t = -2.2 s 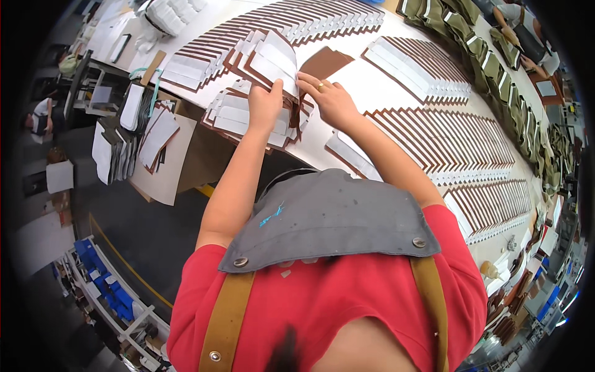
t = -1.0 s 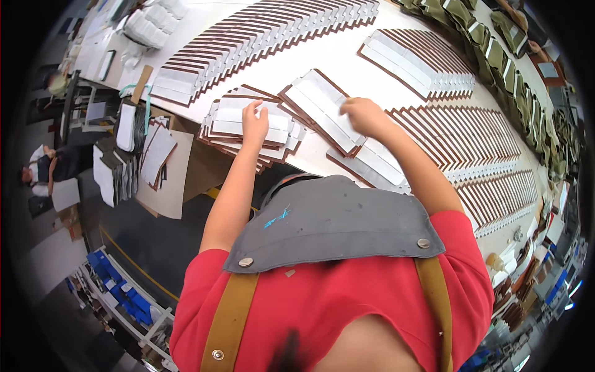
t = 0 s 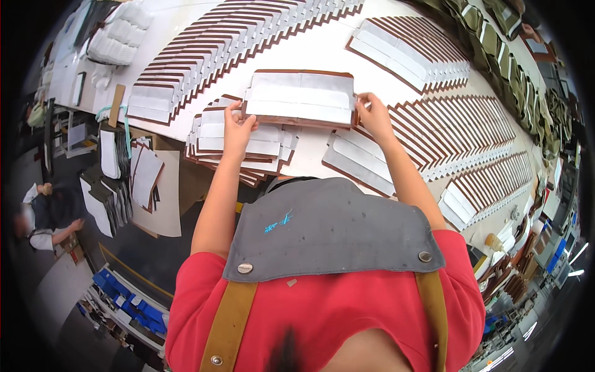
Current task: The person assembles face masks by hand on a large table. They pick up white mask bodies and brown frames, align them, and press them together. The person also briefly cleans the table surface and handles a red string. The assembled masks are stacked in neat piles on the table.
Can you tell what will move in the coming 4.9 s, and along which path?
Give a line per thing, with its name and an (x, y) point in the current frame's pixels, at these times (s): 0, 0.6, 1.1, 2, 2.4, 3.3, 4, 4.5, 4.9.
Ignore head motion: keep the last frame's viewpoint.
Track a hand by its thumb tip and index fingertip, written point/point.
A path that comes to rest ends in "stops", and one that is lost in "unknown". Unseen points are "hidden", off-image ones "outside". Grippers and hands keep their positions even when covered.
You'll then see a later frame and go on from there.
small bunch of white brown-edged panels: (301, 97) (298, 95) (295, 97) (289, 114) (289, 111) (289, 111) (289, 110) (278, 111) (320, 67)
left hand: (255, 116)/(242, 103) (261, 112)/(255, 104) (246, 125)/(242, 118) (243, 123)/(246, 128) (245, 121)/(240, 126) (245, 120)/(239, 127) (251, 122)/(245, 121) (232, 120)/(227, 117) (266, 61)/(257, 55)
right hand: (356, 106)/(359, 102) (338, 99)/(348, 88) (342, 95)/(346, 91) (334, 105)/(334, 104) (334, 108)/(340, 110) (331, 101)/(341, 88) (333, 100)/(336, 90) (323, 103)/(324, 94) (371, 75)/(373, 77)

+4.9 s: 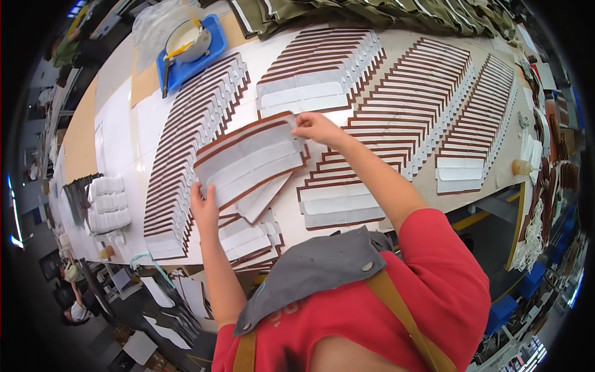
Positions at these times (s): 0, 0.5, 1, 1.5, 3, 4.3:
small bunch of white brown-edged panels: (251, 161) (275, 148) (320, 168) (287, 112) (291, 108) (291, 108)
white brown-edged panel: (260, 197) (260, 197) (260, 197) (260, 197) (260, 197) (245, 191)
left hand: (212, 186)/(204, 183) (235, 160)/(230, 155) (281, 178)/(277, 174) (248, 125)/(240, 122) (249, 134)/(236, 127) (214, 209)/(207, 197)
right hand: (293, 133)/(297, 132) (319, 125)/(322, 126) (362, 149)/(365, 149) (333, 92)/(335, 95) (340, 89)/(338, 84) (322, 124)/(318, 118)

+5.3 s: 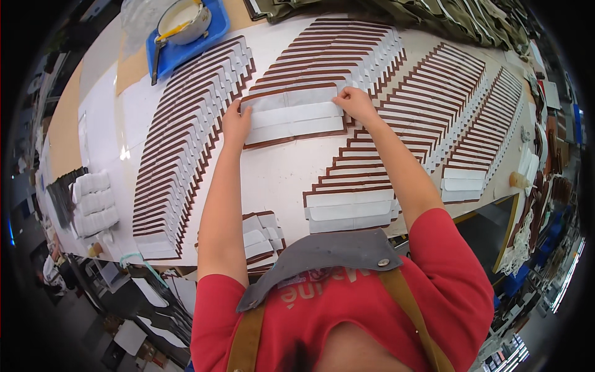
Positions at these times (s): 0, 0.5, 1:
left hand: (249, 106)/(242, 100) (246, 105)/(240, 100) (289, 117)/(282, 97)

